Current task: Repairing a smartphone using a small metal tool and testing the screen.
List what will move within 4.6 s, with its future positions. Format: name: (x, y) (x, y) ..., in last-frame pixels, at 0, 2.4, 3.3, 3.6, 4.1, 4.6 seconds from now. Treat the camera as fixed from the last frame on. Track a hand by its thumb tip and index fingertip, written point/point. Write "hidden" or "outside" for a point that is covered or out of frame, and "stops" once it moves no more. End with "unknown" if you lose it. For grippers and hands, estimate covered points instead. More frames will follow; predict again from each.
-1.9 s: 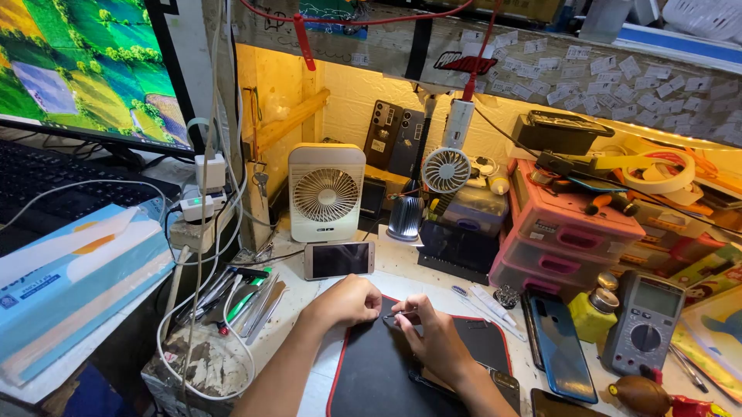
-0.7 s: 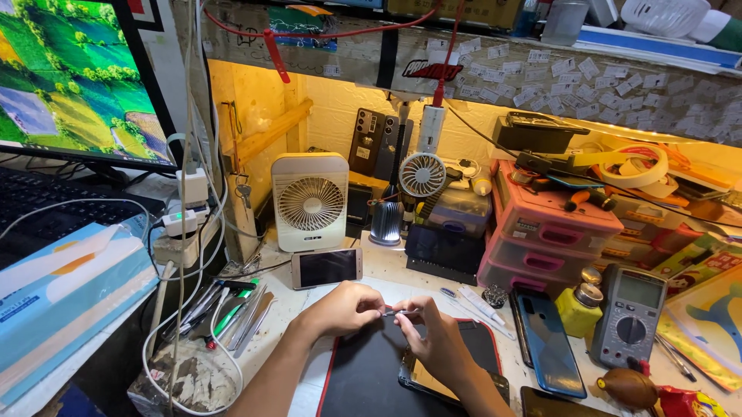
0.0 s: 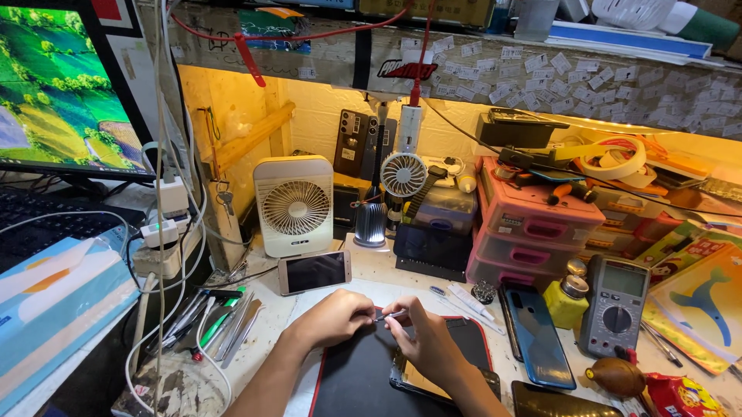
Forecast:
small silver precision screwdriver: (391, 315) hidden (406, 315) (399, 334) stops
left hand: (368, 321)/(369, 326) (363, 288)/(368, 283) (367, 306)/(384, 289) (355, 297)/(366, 301) (357, 300)/(367, 304) (371, 336)/(383, 328)
right hand: (388, 326)/(392, 313) (392, 284)/(389, 282) (394, 325)/(406, 300) (387, 346)/(390, 323) (385, 348)/(390, 328) (380, 355)/(388, 328)

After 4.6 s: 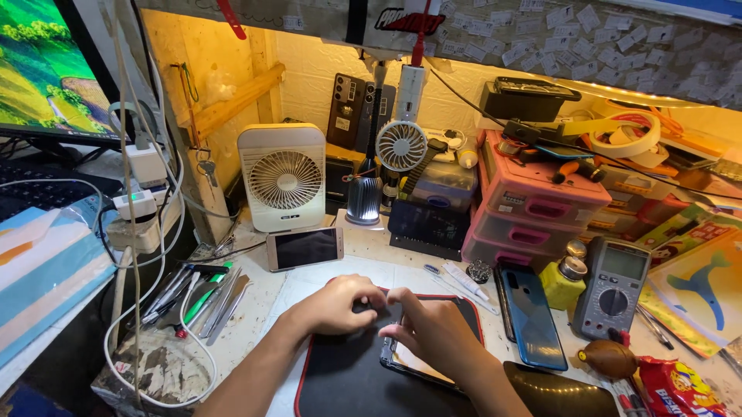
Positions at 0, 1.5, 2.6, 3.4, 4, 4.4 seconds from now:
small silver precision screwdriver: (401, 313) (396, 302) (400, 302) (369, 296) (380, 294) (385, 293)
opened smartphone with exposed battery: (431, 360) (431, 332) (433, 332) stops
left hand: (372, 316)/(384, 308) (388, 349)/(382, 315) (389, 348)/(390, 311) (344, 304)/(344, 306) (362, 310)/(353, 304) (355, 304)/(353, 302)
right hand: (382, 337)/(392, 309) (387, 317)/(390, 288) (391, 315)/(393, 288) (366, 307)/(372, 293) (376, 304)/(386, 291) (379, 303)/(388, 289)

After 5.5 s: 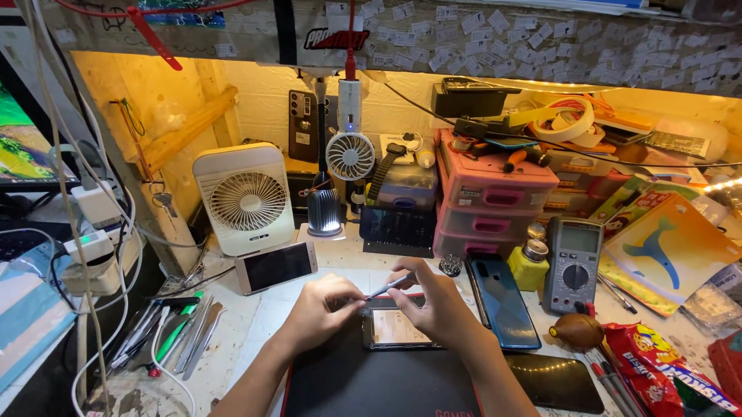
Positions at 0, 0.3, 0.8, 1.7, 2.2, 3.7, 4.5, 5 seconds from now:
small silver precision screwdriver: (391, 285) (387, 286) (381, 292) (371, 295) stops
left hand: (365, 305)/(363, 303) (369, 306)/(367, 305) (357, 312)/(366, 301) (343, 309)/(348, 310) (315, 302)/(314, 308) (347, 303)/(347, 310) stops
right hand: (389, 297)/(394, 272) (389, 302)/(386, 270) (375, 310)/(372, 272) (366, 315)/(358, 278) (357, 310)/(360, 282) (361, 302)/(370, 277) (364, 302)/(373, 276) (366, 301)/(375, 274)

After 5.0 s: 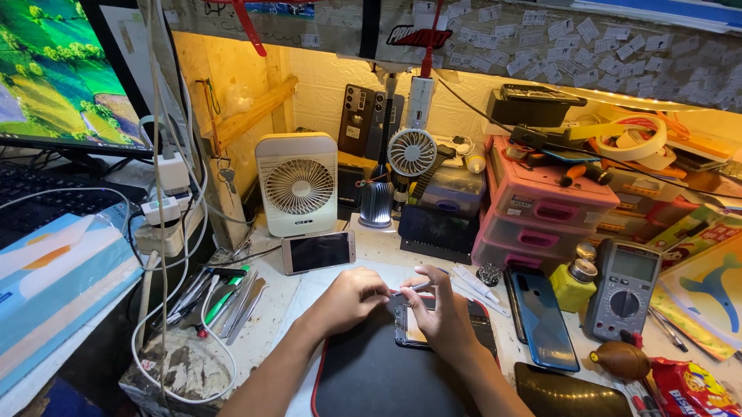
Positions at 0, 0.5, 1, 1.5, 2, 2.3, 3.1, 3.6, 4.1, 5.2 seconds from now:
small silver precision screwdriver: (412, 288) (413, 287) (409, 286) (407, 284) (405, 277) (402, 279) (402, 276) (408, 280) (406, 281) (398, 280)
left hand: (388, 300)/(387, 300) (391, 304)/(393, 302) (378, 303)/(400, 296) (376, 302)/(401, 298) (367, 294)/(377, 297) (369, 296)/(371, 298) (369, 296)/(371, 299) (367, 291)/(363, 297) (350, 292)/(362, 298) (365, 290)/(368, 294)
right hand: (405, 295)/(418, 271) (405, 296)/(413, 269) (403, 297)/(404, 268) (402, 295)/(399, 267) (398, 293)/(393, 261) (389, 289)/(393, 262) (397, 288)/(393, 257) (402, 289)/(401, 265) (396, 291)/(405, 270) (393, 288)/(406, 270)

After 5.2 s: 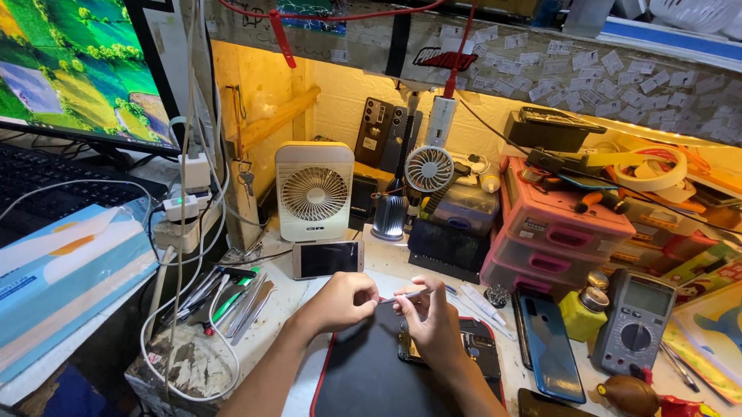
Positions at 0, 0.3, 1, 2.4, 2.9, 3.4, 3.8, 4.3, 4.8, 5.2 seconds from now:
small silver precision screwdriver: (405, 295) (420, 291) (421, 291) (412, 293) (414, 294) (418, 297) (422, 313) (415, 317) (410, 321) (403, 318)
left hand: (371, 303)/(374, 307) (377, 295)/(377, 301) (385, 289)/(381, 295) (384, 294)/(382, 304) (384, 291)/(380, 299) (390, 304)/(395, 310) (383, 296)/(390, 301) stops
right hand: (399, 303)/(414, 286) (412, 295)/(432, 282) (416, 295)/(437, 283) (408, 302)/(425, 284) (409, 302)/(427, 286) (408, 304)/(427, 285) (409, 328)/(416, 308) (405, 332)/(410, 314) (401, 336)/(410, 316) (393, 336)/(393, 305)

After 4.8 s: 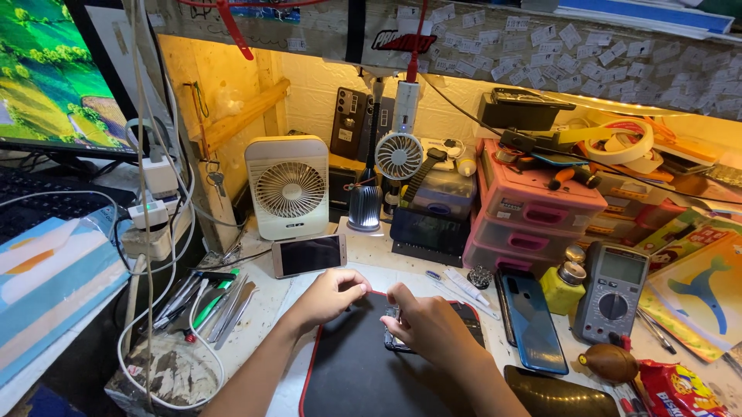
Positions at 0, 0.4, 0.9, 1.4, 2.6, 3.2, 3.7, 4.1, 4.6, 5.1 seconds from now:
left hand: (364, 288)/(371, 296) (364, 289)/(370, 296) (338, 304)/(339, 310) (344, 310)/(343, 313) (347, 307)/(354, 316) (350, 309)/(348, 314) (349, 309)/(354, 314) (350, 308)/(352, 317) (353, 309)/(348, 313) (359, 314)/(358, 319)
right hand: (388, 327)/(396, 307) (380, 328)/(378, 297) (380, 333)/(393, 305) (383, 335)/(394, 303) (395, 329)/(392, 301) (381, 329)/(391, 302) (402, 328)/(397, 295) (389, 327)/(397, 298) (386, 328)/(392, 306) (387, 320)/(396, 300)

